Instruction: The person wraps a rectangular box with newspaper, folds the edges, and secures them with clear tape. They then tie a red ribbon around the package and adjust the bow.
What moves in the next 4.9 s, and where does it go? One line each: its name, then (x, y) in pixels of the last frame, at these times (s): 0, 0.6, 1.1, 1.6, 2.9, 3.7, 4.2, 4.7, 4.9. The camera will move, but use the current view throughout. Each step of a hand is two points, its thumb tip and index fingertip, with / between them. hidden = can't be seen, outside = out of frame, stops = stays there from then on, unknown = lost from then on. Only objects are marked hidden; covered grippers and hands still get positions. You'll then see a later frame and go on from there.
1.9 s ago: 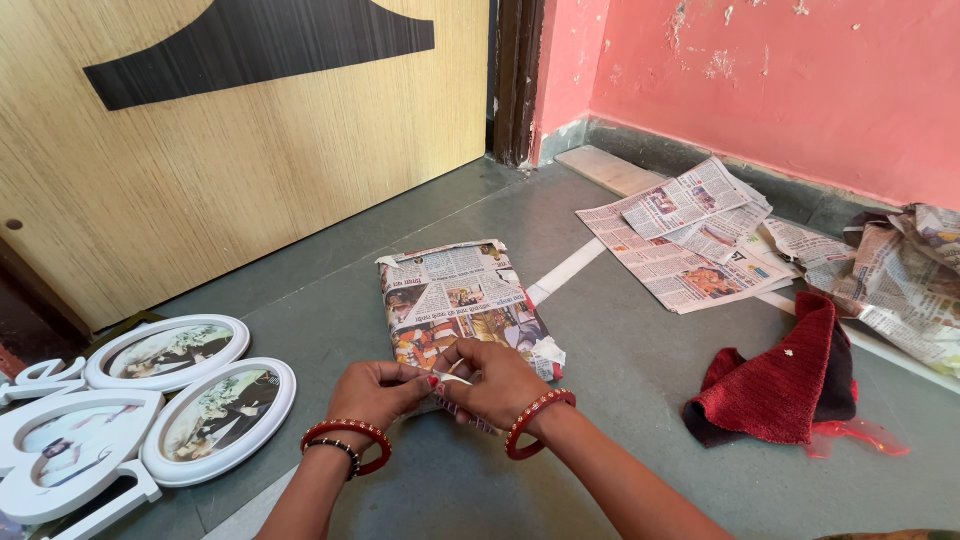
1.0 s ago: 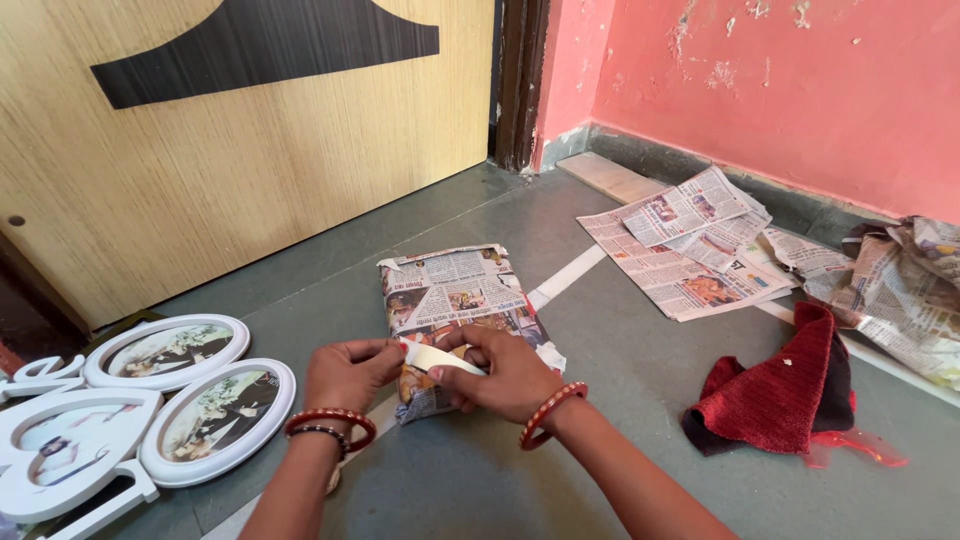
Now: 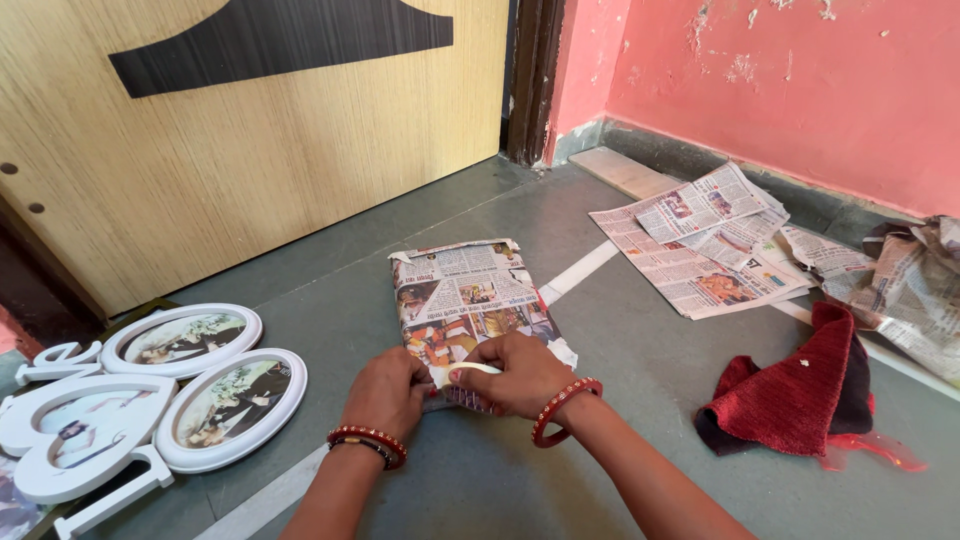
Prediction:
roll of tape: (475, 388) (477, 389) (471, 401) (469, 397) (465, 393) (460, 395) (468, 404) (472, 428) (475, 428)
left hand: (427, 389)/(423, 381) (424, 379)/(423, 363) (428, 377)/(425, 371) (419, 347)/(419, 372) (429, 369)/(420, 367) (426, 364)/(410, 352) (439, 371)/(435, 363) (448, 376)/(444, 368) (447, 380)/(443, 373)
right hand: (458, 376)/(469, 387) (457, 377)/(467, 384) (463, 362)/(462, 387) (461, 361)/(461, 383) (458, 402)/(453, 380) (458, 409)/(443, 375) (441, 384)/(461, 385) (456, 380)/(455, 379) (458, 380)/(461, 391)

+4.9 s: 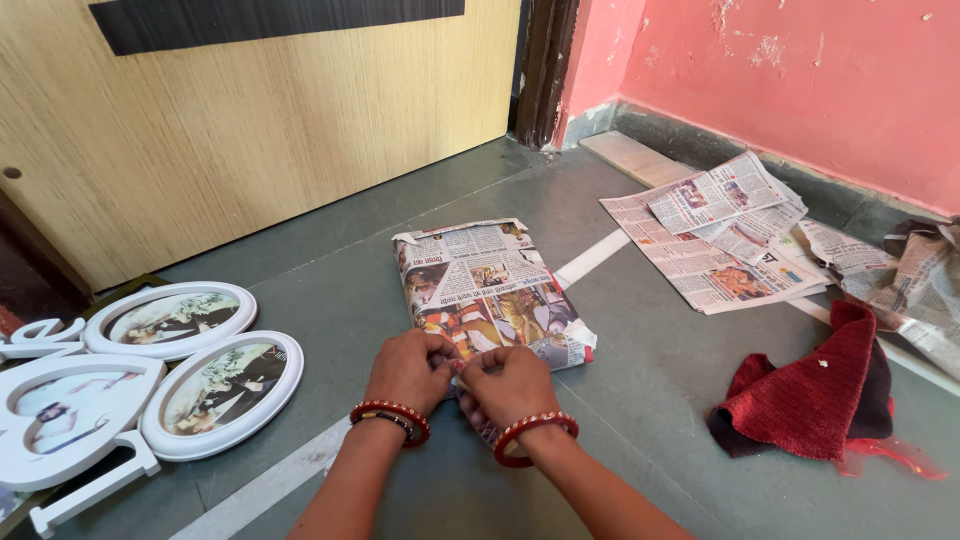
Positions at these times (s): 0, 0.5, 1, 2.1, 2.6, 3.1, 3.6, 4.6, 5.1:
newspaper-wrapped box: (486, 294) (499, 300) (507, 308) (506, 303) (509, 299) (494, 300) stops
roll of tape: (482, 417) (508, 417) hidden (580, 410) (705, 407) (726, 356) (688, 362) (632, 378) (614, 383)
left hand: (453, 366)/(449, 359) (482, 375)/(478, 373) (492, 380)/(492, 376) (502, 377)/(496, 360) (513, 390)/(509, 381) (496, 401)/(501, 368) (536, 370)/(534, 348) (589, 317)/(579, 309) (575, 332)/(570, 330)
right hand: (465, 368)/(468, 378) (496, 381)/(512, 393) (510, 387)/(533, 381) (558, 404)/(568, 397) (662, 374)/(671, 363) (696, 324)/(705, 312) (665, 342)/(685, 315) (634, 337)/(630, 342) (597, 344)/(609, 367)

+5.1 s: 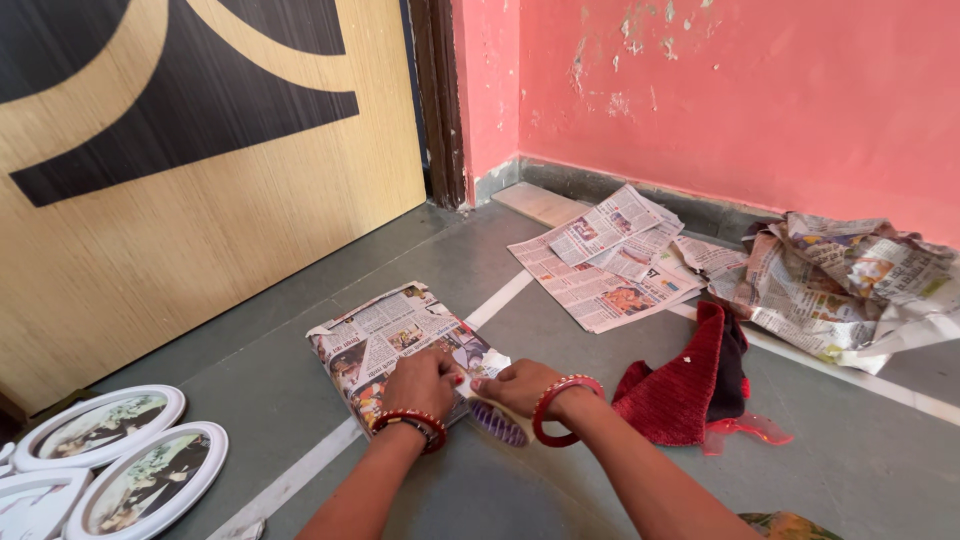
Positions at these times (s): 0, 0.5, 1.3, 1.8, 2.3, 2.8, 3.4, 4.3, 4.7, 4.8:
roll of tape: (498, 417) (486, 421) (479, 421) (478, 427) (475, 428) (473, 428) (472, 430) (508, 425) (525, 423) (526, 423)
left hand: (456, 379)/(453, 377) (442, 388)/(439, 384) (438, 391)/(432, 386) (419, 376)/(423, 368) (430, 422)/(445, 397) (427, 421)/(451, 394) (431, 416)/(453, 393) (439, 414)/(438, 416) stops
right hand: (474, 385)/(498, 403) (464, 393)/(489, 411) (456, 374)/(488, 400) (451, 390)/(485, 408) (461, 392)/(479, 407) (462, 397)/(474, 398) (463, 398)/(469, 409) (468, 403)/(474, 404) stops

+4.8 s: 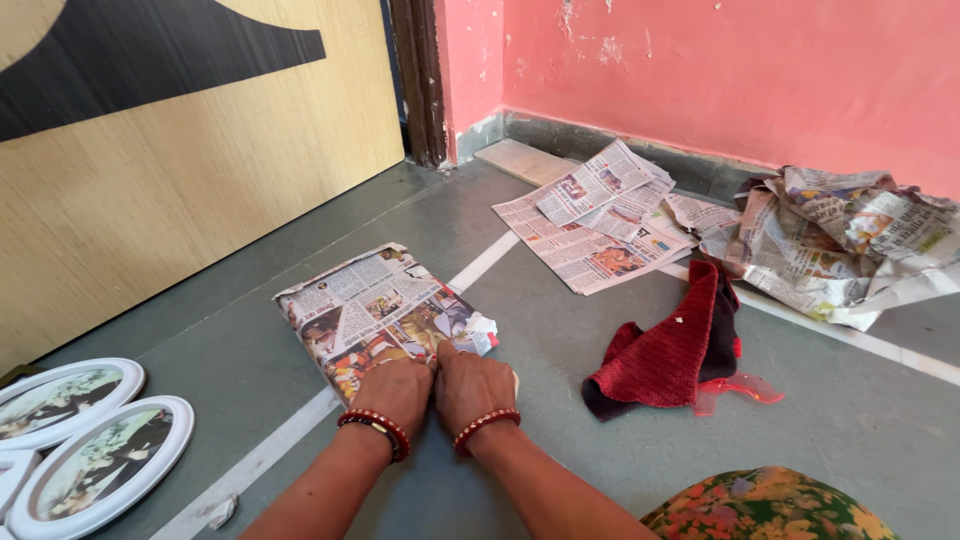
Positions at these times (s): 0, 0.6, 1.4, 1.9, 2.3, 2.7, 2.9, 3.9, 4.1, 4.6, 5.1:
newspaper-wrapped box: (382, 318) (382, 318) (382, 318) (382, 318) (382, 318) (382, 318) (382, 318) (382, 318) (378, 325) (388, 328) (417, 351)
roll of tape: (507, 386) (477, 343) (489, 334) (525, 335) (554, 311) (550, 322) (563, 322) (627, 365) stops
left hand: (417, 381)/(417, 383) (409, 382)/(428, 344) (428, 364)/(420, 353) (471, 300)/(479, 293) (517, 268)/(526, 261) (521, 262)/(520, 269) (521, 275)/(520, 277) (334, 354)/(320, 363) (357, 360)/(348, 357) (349, 365)/(335, 366) (406, 401)/(377, 395)
right hand: (446, 367)/(451, 365) (459, 336)/(469, 336) (473, 333)/(487, 331) (481, 303)/(490, 301) (521, 282)/(526, 261) (519, 302)/(547, 260) (540, 313)/(565, 210) (469, 321)/(494, 308) (451, 328)/(486, 319) (466, 294)/(476, 317) (504, 333)/(523, 336)

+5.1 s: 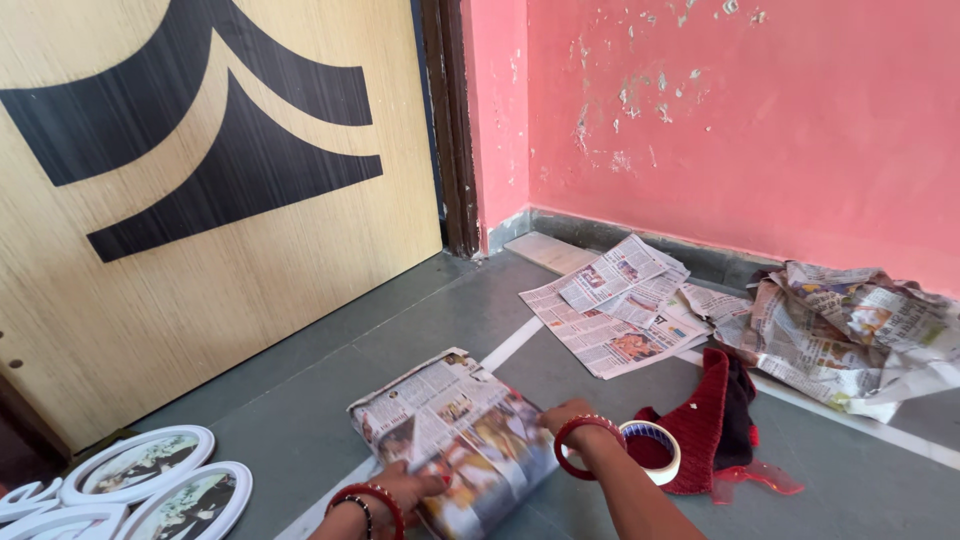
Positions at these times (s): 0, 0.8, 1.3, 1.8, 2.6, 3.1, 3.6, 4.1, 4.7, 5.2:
newspaper-wrapped box: (456, 432) (471, 434) (457, 432) (444, 441) (411, 446) stops
roll of tape: (646, 453) (636, 432) (456, 389) (426, 398) (407, 404) (401, 400) (387, 391) (408, 409) (411, 400) (430, 419)
left hand: (444, 479)/(417, 472) (414, 438)/(396, 429) (347, 413)/(342, 389) (392, 433)/(378, 378) (376, 411)/(379, 399) (387, 397)/(387, 399) (370, 394)/(369, 394) (372, 410)/(371, 412) (373, 401)/(373, 398) (390, 413)/(391, 409)
right hand: (534, 417)/(552, 420) (624, 404)/(630, 400) (467, 365)/(459, 358) (412, 378)/(419, 377) (393, 390)/(408, 389) (385, 385)/(395, 384) (357, 380)/(389, 377) (381, 404)/(418, 391) (385, 392)/(423, 384) (405, 410)/(433, 416)

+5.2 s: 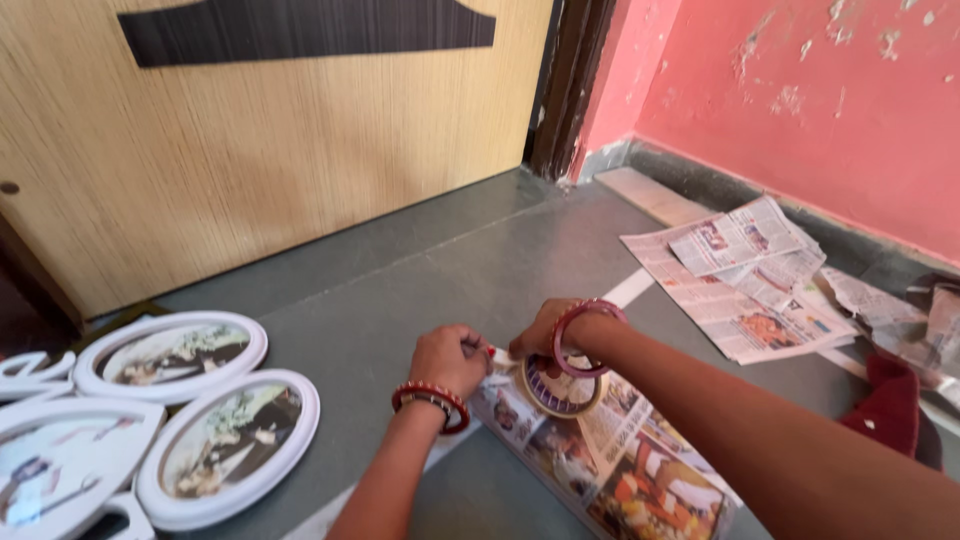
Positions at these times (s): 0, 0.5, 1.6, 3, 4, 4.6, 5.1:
newspaper-wrapped box: (603, 440) (603, 440) (603, 440) (639, 431) (635, 436) (645, 453) (648, 438)
roll of tape: (561, 378) (548, 395) (557, 408) hidden (662, 422) (555, 445) (478, 491)
left hand: (485, 353)/(483, 348) (474, 365)/(470, 366) (490, 369)/(475, 364) (493, 400)/(501, 394) (488, 411)/(517, 378) (521, 443)/(512, 375) (475, 468)/(479, 459)
right hand: (509, 355)/(541, 369) (501, 368)/(536, 364) (512, 365)/(514, 367) (518, 385)/(541, 374) (621, 384)/(623, 377) (557, 407)/(529, 390) (594, 501)/(575, 471)

